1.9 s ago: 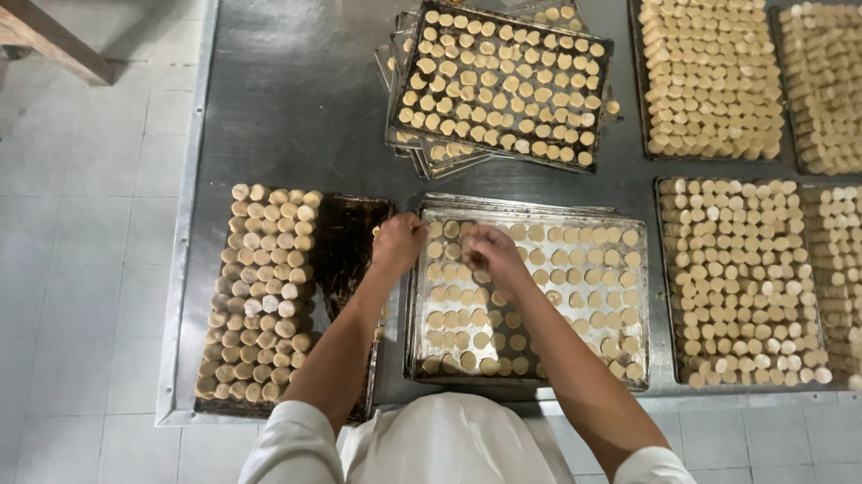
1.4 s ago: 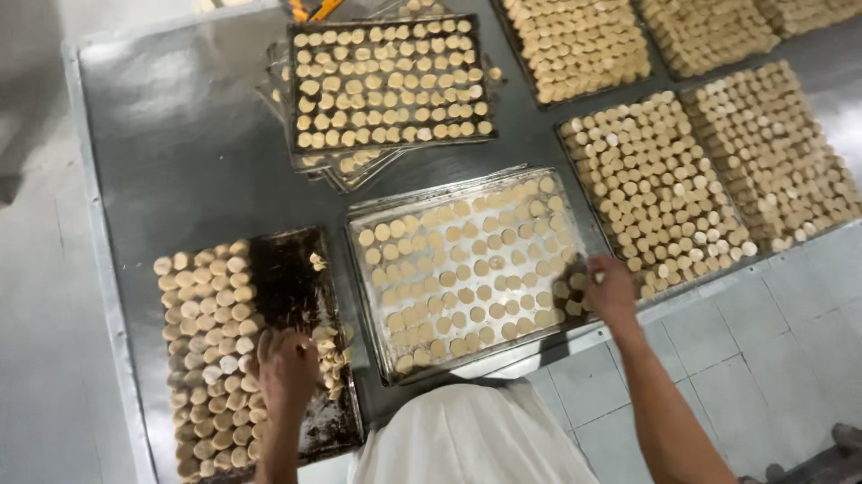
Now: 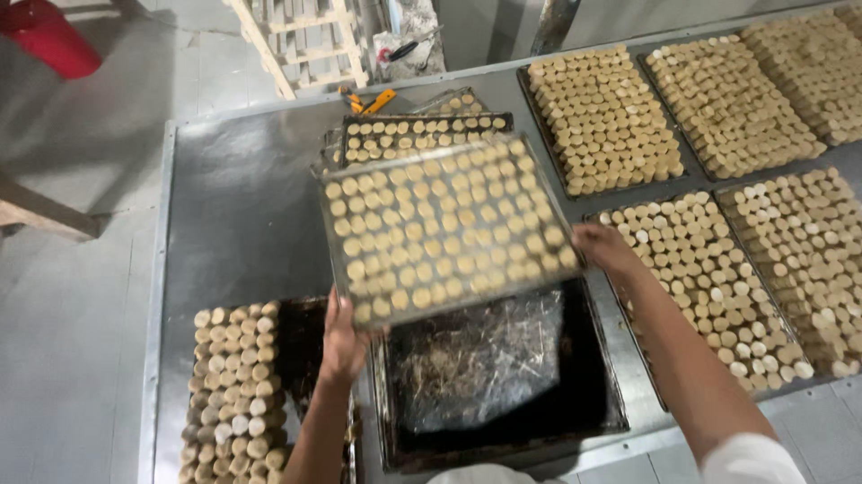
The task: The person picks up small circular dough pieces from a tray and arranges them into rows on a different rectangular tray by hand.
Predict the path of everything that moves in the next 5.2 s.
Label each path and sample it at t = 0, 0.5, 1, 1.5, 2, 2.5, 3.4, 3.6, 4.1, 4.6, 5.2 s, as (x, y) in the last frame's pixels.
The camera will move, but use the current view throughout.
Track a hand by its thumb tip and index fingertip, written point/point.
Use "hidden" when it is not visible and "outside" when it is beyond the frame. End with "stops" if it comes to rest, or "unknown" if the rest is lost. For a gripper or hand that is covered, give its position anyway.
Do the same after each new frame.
silver baking tray of dough rounds: (448, 229) (420, 181) (423, 191) stops
short stack of dough rounds: hidden hidden (497, 294) (552, 359) (597, 398) (665, 444) (644, 467) (632, 465) (605, 464) (585, 465) hidden
left hand: (344, 298)/(353, 274) (348, 212)/(350, 208) (426, 302)/(421, 286) (547, 365)/(541, 360) (559, 407)/(554, 405) (645, 452)/(635, 448) (623, 461)/(610, 456) (628, 468)/(622, 463) (599, 470)/(595, 465) (571, 460)/(564, 458) (537, 469)/(534, 472)
right hand: (576, 241)/(572, 236) (522, 188)/(526, 181) (497, 296)/(494, 287) (549, 366)/(545, 349) (603, 402)/(597, 386) (666, 446)/(665, 428) (646, 472)/(650, 472) (631, 470)/(635, 468) (605, 469)/(609, 469) (594, 477)/(595, 471) (573, 468)/(575, 466)

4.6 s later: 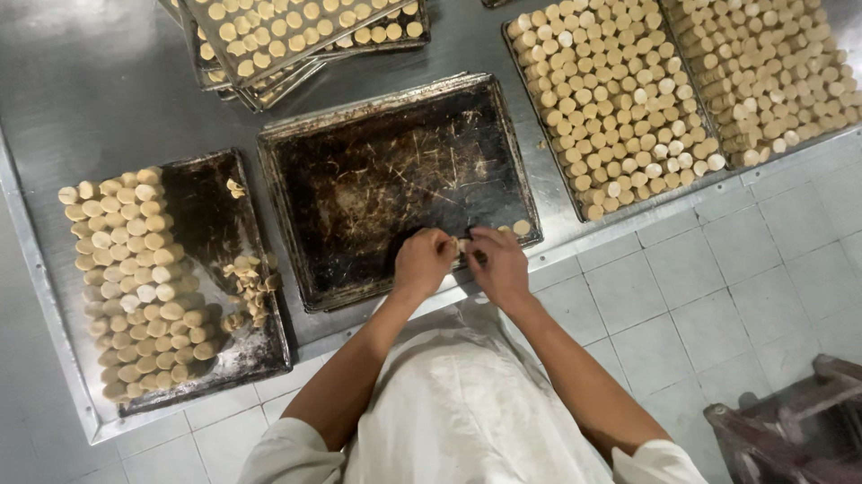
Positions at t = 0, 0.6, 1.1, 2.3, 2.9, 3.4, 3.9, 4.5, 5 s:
long stack of dough rounds: hidden hidden hidden (126, 337) (196, 304) (382, 267) (418, 267) (433, 259) (415, 267)
left hand: (451, 243)/(447, 244) (422, 259)/(420, 262) (293, 308)/(282, 298) (166, 339)/(152, 322) (216, 310)/(201, 285) (350, 289)/(342, 284) (399, 279)/(395, 276) stops
right hand: (473, 255)/(473, 248) (454, 251)/(456, 249) (418, 273)/(417, 260) (343, 320)/(336, 310) (327, 317)/(318, 302) (373, 280)/(367, 261) (411, 275)/(409, 261) (426, 269)/(422, 253) (415, 276)/(409, 260)

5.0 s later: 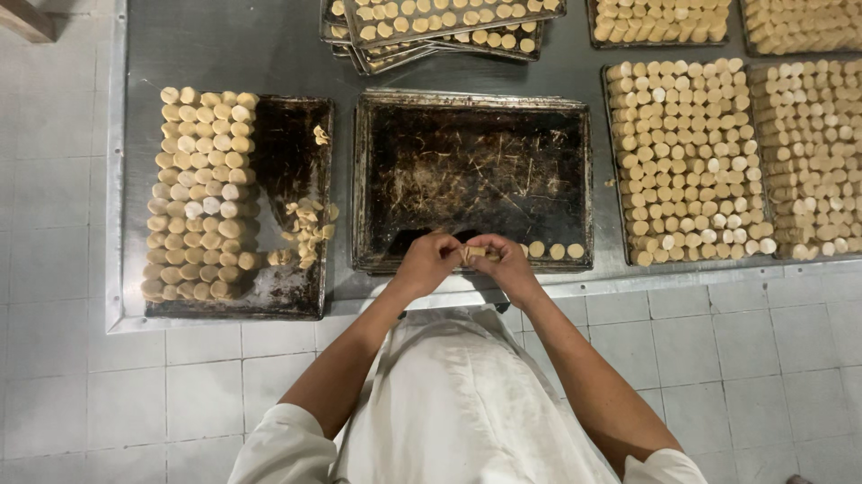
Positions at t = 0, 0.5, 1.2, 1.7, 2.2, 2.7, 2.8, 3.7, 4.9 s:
long stack of dough rounds: (474, 253) (468, 249) (433, 251) (434, 242) (424, 248) (403, 243) (398, 243) (409, 227) (455, 227)
left hand: (458, 254)/(457, 252) (454, 250)/(453, 248) (414, 252)/(409, 251) (396, 248)/(391, 249) (405, 252)/(404, 250) (383, 249)/(383, 246) (373, 246)/(371, 245) (386, 224)/(386, 225) (422, 226)/(411, 226)
right hand: (470, 261)/(468, 246) (464, 253)/(462, 241) (429, 252)/(433, 249) (426, 248)/(429, 238) (422, 253)/(417, 239) (399, 247)/(400, 236) (399, 243)/(403, 236) (410, 222)/(412, 226) (457, 229)/(454, 222)

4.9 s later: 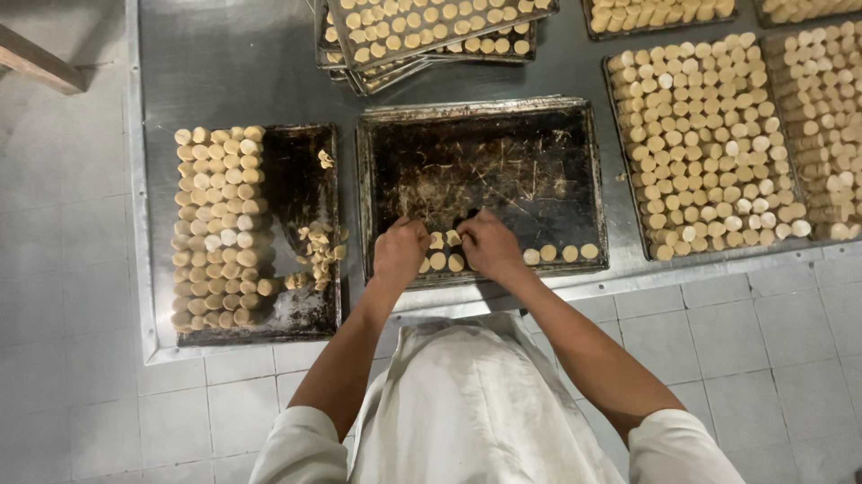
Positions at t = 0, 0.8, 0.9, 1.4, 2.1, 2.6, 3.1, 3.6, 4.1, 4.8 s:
long stack of dough rounds: (466, 238) (484, 236) (482, 238) (476, 242) (508, 238) (529, 242) (555, 241) (579, 239) (599, 238) (615, 217)
left hand: (432, 240)/(422, 241) (470, 238)/(467, 236) (469, 237)/(467, 236) (453, 239)/(452, 241) (497, 234)/(495, 236) (519, 237)/(513, 236) (530, 234)/(520, 235) (560, 234)/(547, 230) (580, 230)/(568, 230) (613, 209)/(608, 208)
right hand: (468, 240)/(465, 233) (484, 236)/(482, 226) (484, 237)/(481, 229) (471, 241)/(473, 242) (510, 238)/(505, 228) (529, 244)/(528, 234) (554, 241)/(561, 236) (580, 238)/(582, 239) (604, 234)/(605, 237) (621, 218)/(620, 220)

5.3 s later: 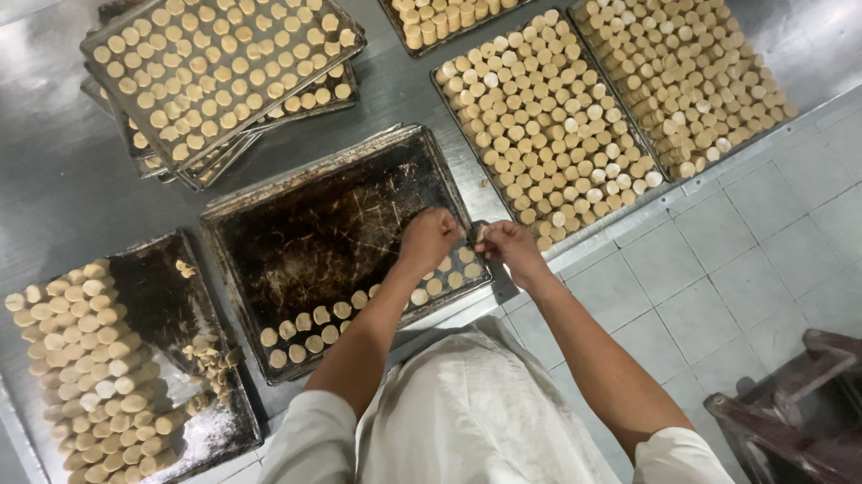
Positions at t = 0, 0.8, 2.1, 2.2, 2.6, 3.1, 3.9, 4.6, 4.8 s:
long stack of dough rounds: (481, 235) (477, 234) (481, 243) (486, 235) (475, 237) (460, 240) hidden hidden hidden
left hand: (461, 234)/(452, 232) (468, 234)/(468, 232) (451, 243)/(448, 234) (452, 247)/(452, 235) (454, 250)/(450, 238) (431, 252)/(431, 246) (171, 422)/(160, 412) outside/(156, 482) (165, 482)/(163, 470)
right hand: (487, 232)/(484, 236) (481, 234)/(479, 236) (490, 235)/(492, 237) (497, 232)/(492, 230) (465, 246)/(478, 243) (467, 238)/(462, 228) (169, 365)/(167, 371) (119, 289)/(80, 272) (106, 290)/(94, 280)

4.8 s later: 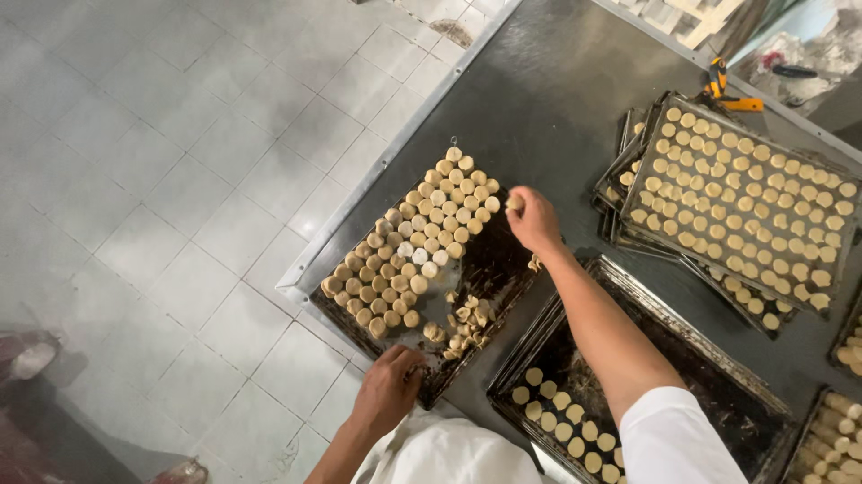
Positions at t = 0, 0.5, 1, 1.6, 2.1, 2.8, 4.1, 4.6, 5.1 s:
stack of dough rounds: (515, 203) (494, 193) (520, 268) (602, 403) (589, 407) (607, 421) (666, 480) (670, 481) outside
left hand: (416, 374)/(422, 364) (415, 353)/(421, 345) (479, 325)/(482, 310) (590, 398)/(587, 394) (570, 383)/(561, 374) (604, 418)/(596, 410) (654, 456)/(643, 448) (654, 450)/(645, 443) outside/(670, 483)
right hand: (508, 212)/(511, 198) (493, 217)/(488, 194) (513, 274)/(511, 261) (600, 402)/(597, 387) (591, 408)/(593, 393) (606, 423)/(604, 409) (660, 475)/(662, 467) (666, 475)/(674, 480) outside

